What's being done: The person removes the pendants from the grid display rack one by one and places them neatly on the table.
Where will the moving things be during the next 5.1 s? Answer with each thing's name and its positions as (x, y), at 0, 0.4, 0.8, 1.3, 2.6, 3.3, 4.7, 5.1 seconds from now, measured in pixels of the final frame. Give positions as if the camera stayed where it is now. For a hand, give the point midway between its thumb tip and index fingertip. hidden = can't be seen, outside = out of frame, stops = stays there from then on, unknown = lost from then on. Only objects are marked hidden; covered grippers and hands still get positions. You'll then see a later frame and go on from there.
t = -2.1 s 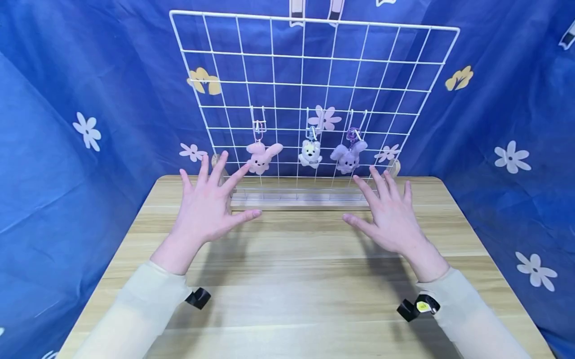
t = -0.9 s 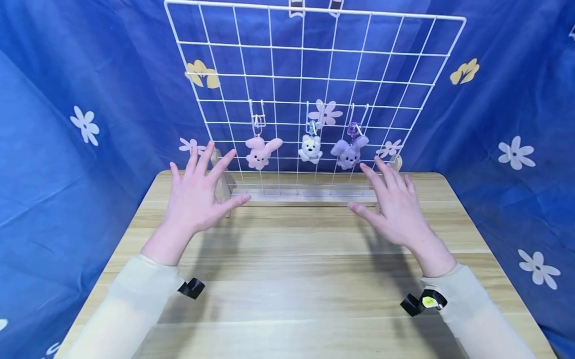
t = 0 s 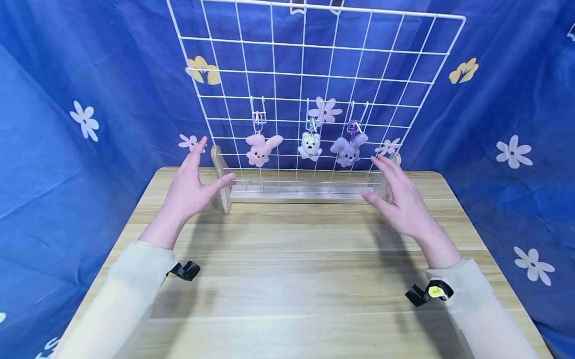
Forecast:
right hand: (353, 174) (356, 171) (358, 166) (358, 161) (351, 137) (342, 130) (342, 126) (340, 124)

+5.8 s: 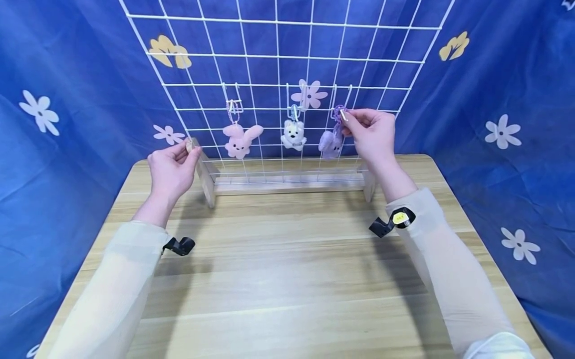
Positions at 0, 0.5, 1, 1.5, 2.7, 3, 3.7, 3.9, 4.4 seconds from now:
purple plush bunny pendant: (332, 143) (335, 145) (335, 147) (336, 150) (342, 158) (347, 165) (348, 183) (347, 190) (345, 202)
right hand: (327, 112) (329, 115) (331, 118) (331, 121) (337, 130) (343, 135) (346, 158) (346, 166) (344, 181)

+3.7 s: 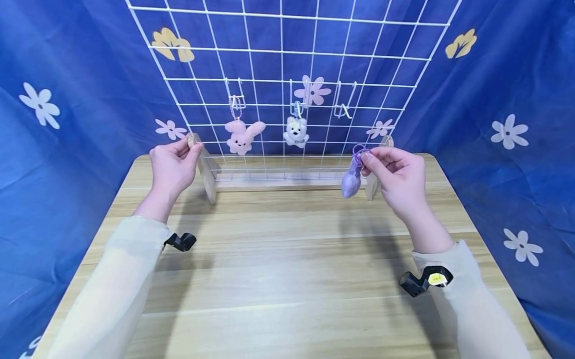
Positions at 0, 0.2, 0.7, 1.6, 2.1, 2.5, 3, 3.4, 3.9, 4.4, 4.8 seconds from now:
purple plush bunny pendant: (351, 182) (350, 189) (348, 201) (340, 222) (340, 231) (342, 238) (344, 245) (338, 239) (339, 236) stops
right hand: (350, 156) (349, 164) (347, 180) (337, 205) (338, 214) (339, 224) (338, 230) (335, 222) (330, 217) (327, 215) (325, 212)

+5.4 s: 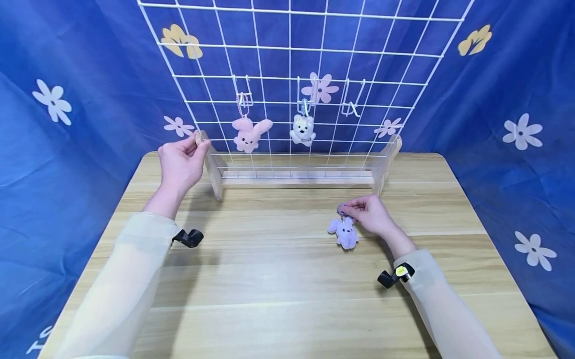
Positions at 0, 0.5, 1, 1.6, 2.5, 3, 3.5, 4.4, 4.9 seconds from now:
right hand: (327, 210) (328, 208) (329, 199) (328, 179) (322, 160) (316, 149) (304, 141) (293, 119) (293, 115)

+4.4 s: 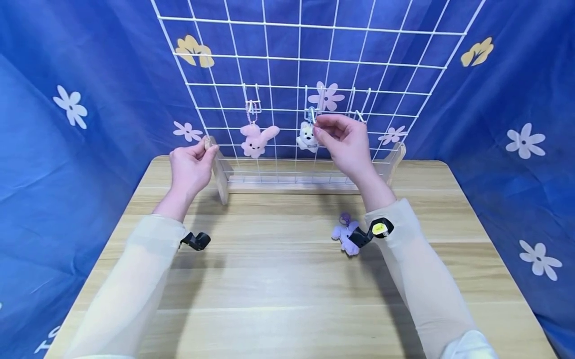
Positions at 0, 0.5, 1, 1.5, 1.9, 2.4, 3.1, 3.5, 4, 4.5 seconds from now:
white plush dog pendant: (308, 137) (307, 136) (305, 137) (304, 136) (305, 137) (304, 137) (304, 140) (304, 143) (304, 147) (305, 149)
right hand: (300, 125) (300, 121) (296, 118) (292, 116) (295, 117) (296, 118) (298, 122) (297, 124) (297, 128) (299, 131)

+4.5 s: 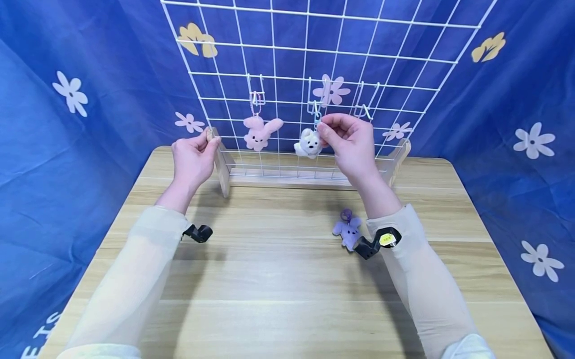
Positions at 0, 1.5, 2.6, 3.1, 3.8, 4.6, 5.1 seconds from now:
white plush dog pendant: (309, 144) (313, 175) (309, 207) (311, 215) (309, 228) (307, 244) (306, 240)
right hand: (303, 125) (307, 159) (303, 195) (305, 201) (302, 217) (298, 231) (294, 223)

